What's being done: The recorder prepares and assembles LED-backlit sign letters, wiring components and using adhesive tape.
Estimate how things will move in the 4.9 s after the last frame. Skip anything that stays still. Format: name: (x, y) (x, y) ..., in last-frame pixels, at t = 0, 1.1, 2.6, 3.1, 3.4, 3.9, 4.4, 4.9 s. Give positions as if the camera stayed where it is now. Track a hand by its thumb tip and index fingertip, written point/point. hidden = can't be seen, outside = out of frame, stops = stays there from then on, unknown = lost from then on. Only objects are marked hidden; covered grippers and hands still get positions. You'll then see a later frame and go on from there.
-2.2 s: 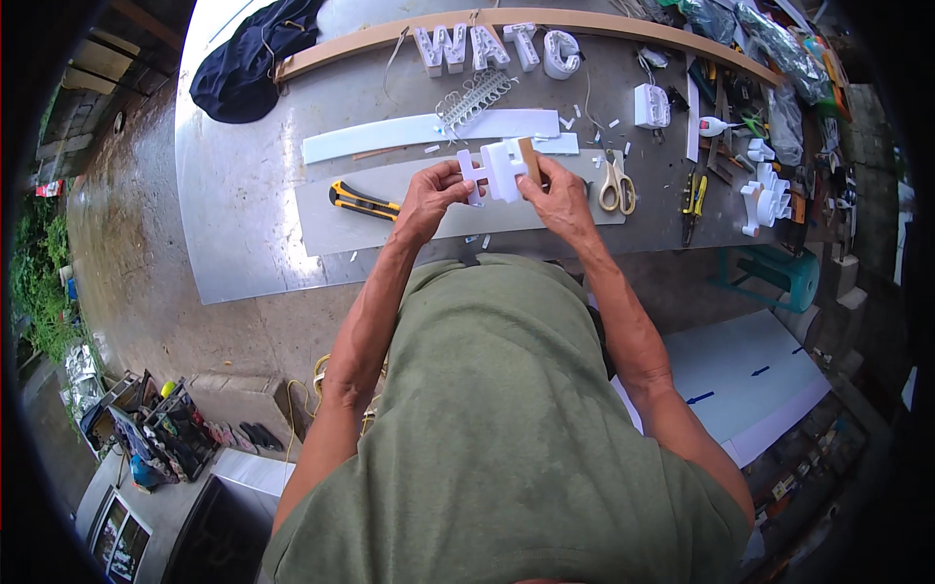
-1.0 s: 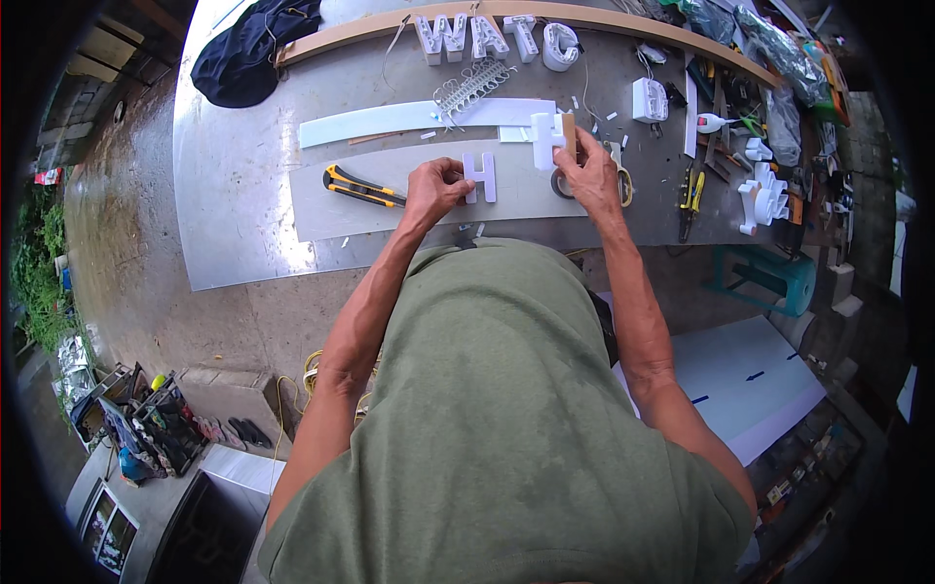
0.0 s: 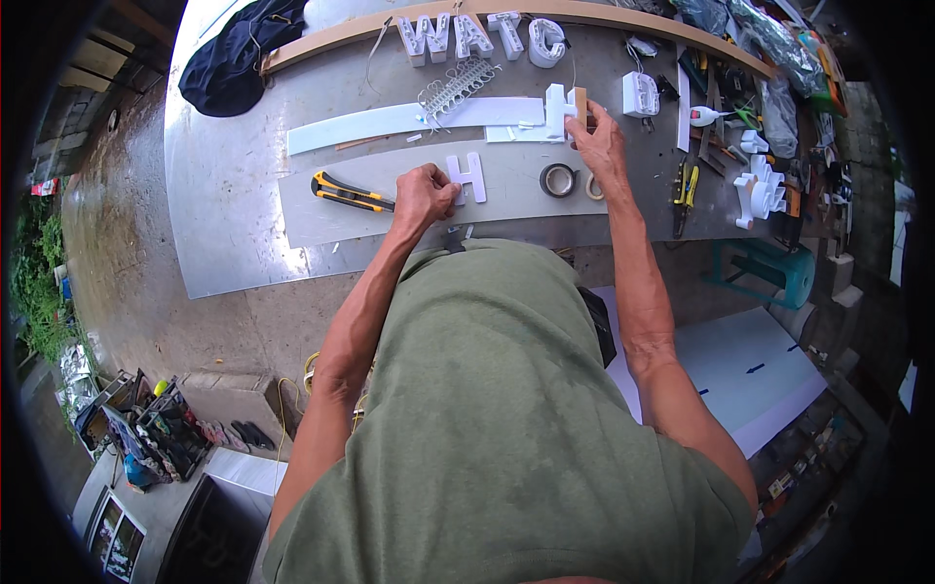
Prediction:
flat white letter H cutout: (466, 178) (464, 178) (543, 110) stops
white 3D letter H shell with brown block: (564, 112) (541, 114) stops
strip of wired white LED modules: (457, 91) (459, 89) (462, 187) (462, 183) (462, 183) (462, 183) (476, 172) (453, 188)
yellow and black utility knife: (354, 194) (354, 194) (354, 194) (354, 194) (361, 194) (444, 196) (565, 213) (531, 239)
left hand: (457, 184)/(448, 190) (440, 122)/(435, 82) (435, 224)/(437, 166) (422, 221)/(434, 176) (348, 208)/(360, 174) (440, 227)/(427, 193) (460, 205)/(474, 169) (445, 198)/(445, 175)
right hand: (565, 117)/(576, 104) (477, 204)/(464, 169) (645, 144)/(644, 134) (653, 185)/(653, 177) (640, 169)/(638, 159) (477, 224)/(471, 205) (564, 215)/(549, 208) (528, 231)/(523, 229)

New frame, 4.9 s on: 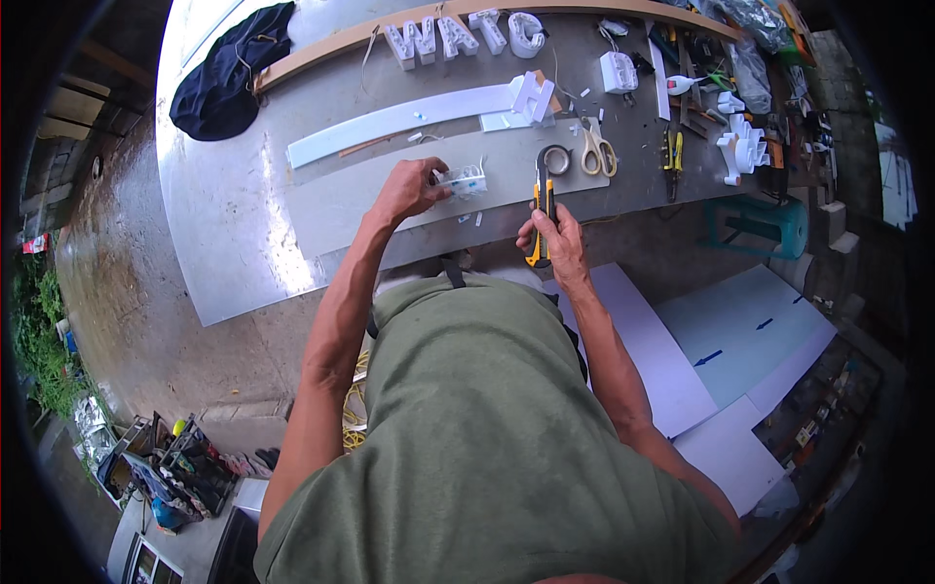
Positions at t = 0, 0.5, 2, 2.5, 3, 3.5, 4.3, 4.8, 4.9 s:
strip of wired white LED modules: (459, 181) (459, 181) (446, 196) stops
yellow and black utility knife: (542, 216) (511, 210) (489, 196) (488, 193) stops
left hand: (452, 192)/(448, 170) (457, 202)/(463, 161) (461, 215)/(478, 189) unknown
right hand: (535, 212)/(530, 212) (497, 210)/(503, 205) (498, 224)/(507, 205) stops

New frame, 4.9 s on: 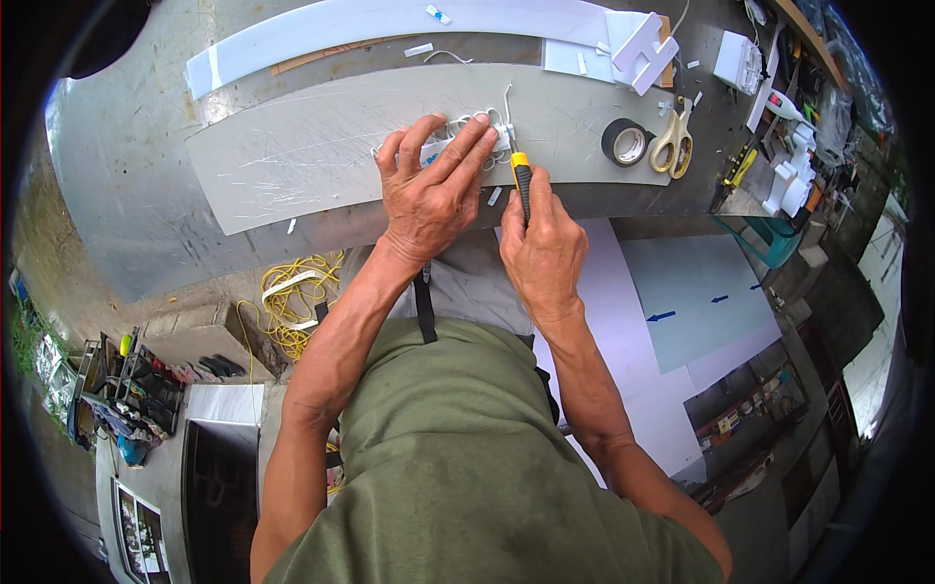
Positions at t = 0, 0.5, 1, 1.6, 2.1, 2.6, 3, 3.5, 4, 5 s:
yellow and black utility knife: (522, 174) (525, 186) (531, 195) (526, 180) (525, 176) (523, 172) (522, 189) (520, 180) (515, 177) (518, 184)
right hand: (510, 199)/(537, 167) (516, 206)/(538, 176) (526, 218)/(543, 193) (516, 201)/(534, 171) unknown

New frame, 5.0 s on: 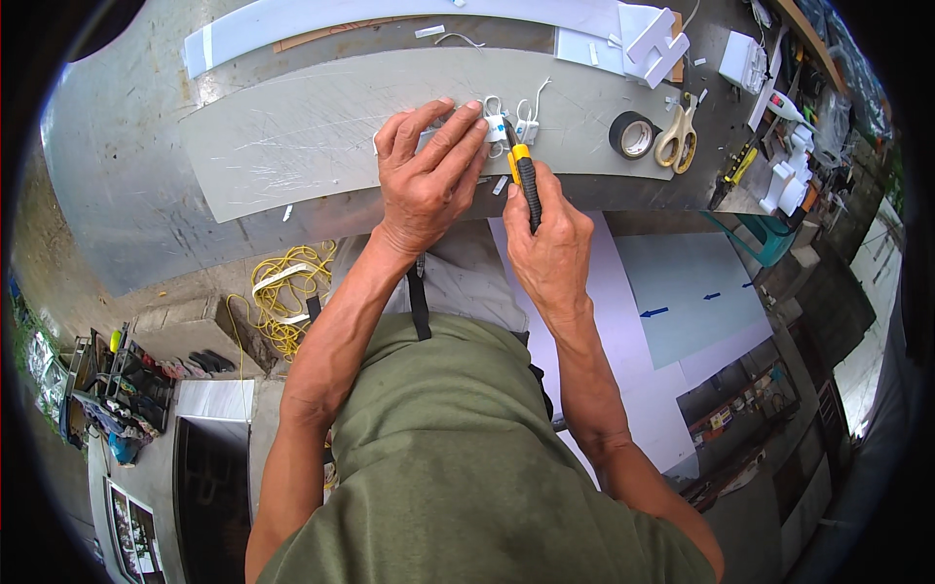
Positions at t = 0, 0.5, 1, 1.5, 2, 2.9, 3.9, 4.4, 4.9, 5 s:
strip of wired white LED modules: (467, 134) (485, 133) (487, 131) (489, 130) (487, 131) (486, 128) (484, 130) (481, 131) stops
yellow and black utility knife: (524, 172) (519, 169) (520, 166) (512, 169) (518, 171) (508, 161) (511, 169) (509, 166) (514, 186) (512, 183)
right hand: (513, 191)/(531, 164) (510, 189)/(527, 163) (508, 186)/(526, 163) (503, 194)/(526, 168) (508, 193)/(525, 164) (498, 188)/(520, 164) (501, 190)/(519, 166) (500, 188)/(516, 169) (504, 209)/(522, 180) (501, 205)/(520, 176)

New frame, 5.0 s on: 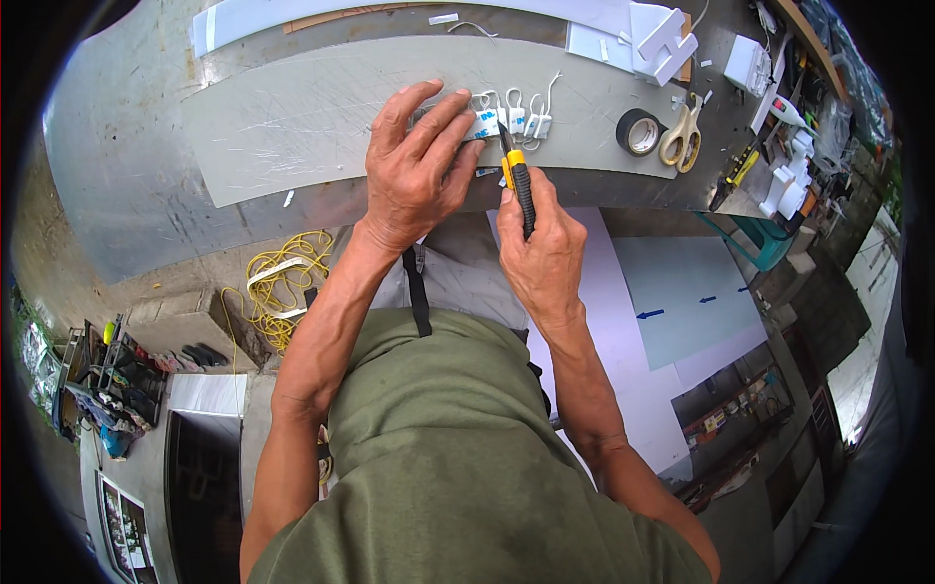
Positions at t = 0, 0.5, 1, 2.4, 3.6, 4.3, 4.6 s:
yellow and black utility knife: (517, 175) (509, 163) (511, 163) (508, 190) (505, 160) (502, 173) (513, 178)
right hand: (506, 197)/(526, 168) (500, 185)/(519, 156) (501, 184)/(519, 156) (503, 213)/(520, 190) (496, 184)/(514, 157) (494, 199)/(518, 169) (504, 199)/(523, 170)

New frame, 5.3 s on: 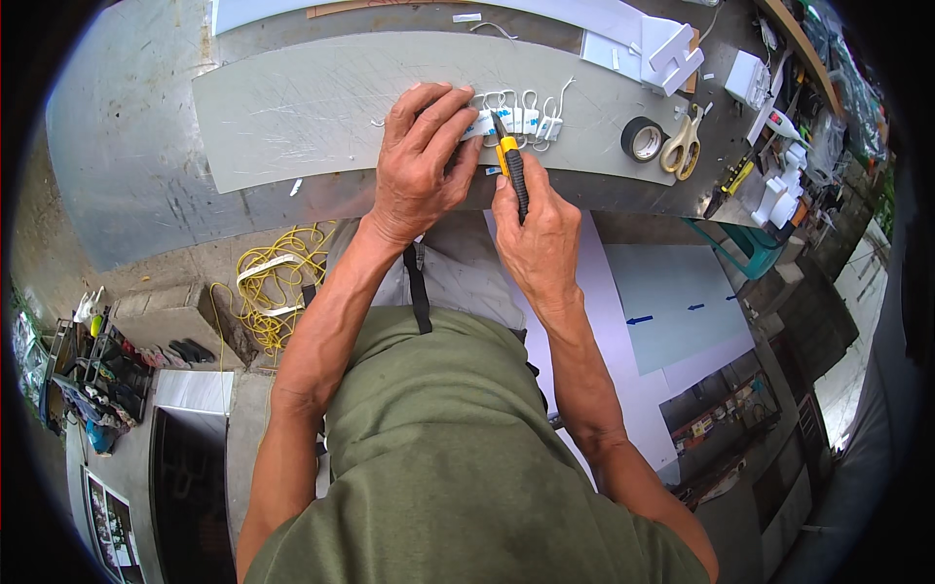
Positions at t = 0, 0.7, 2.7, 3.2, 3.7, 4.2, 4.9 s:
yellow and black utility knife: (511, 161) (503, 157) (501, 159) (499, 167) (508, 191) (502, 165) (494, 159)
right hand: (501, 183)/(520, 158) (492, 184)/(519, 157) (490, 183)/(512, 157) (489, 196)/(514, 170) (504, 214)/(523, 191) (493, 187)/(511, 162) (484, 187)/(506, 165)

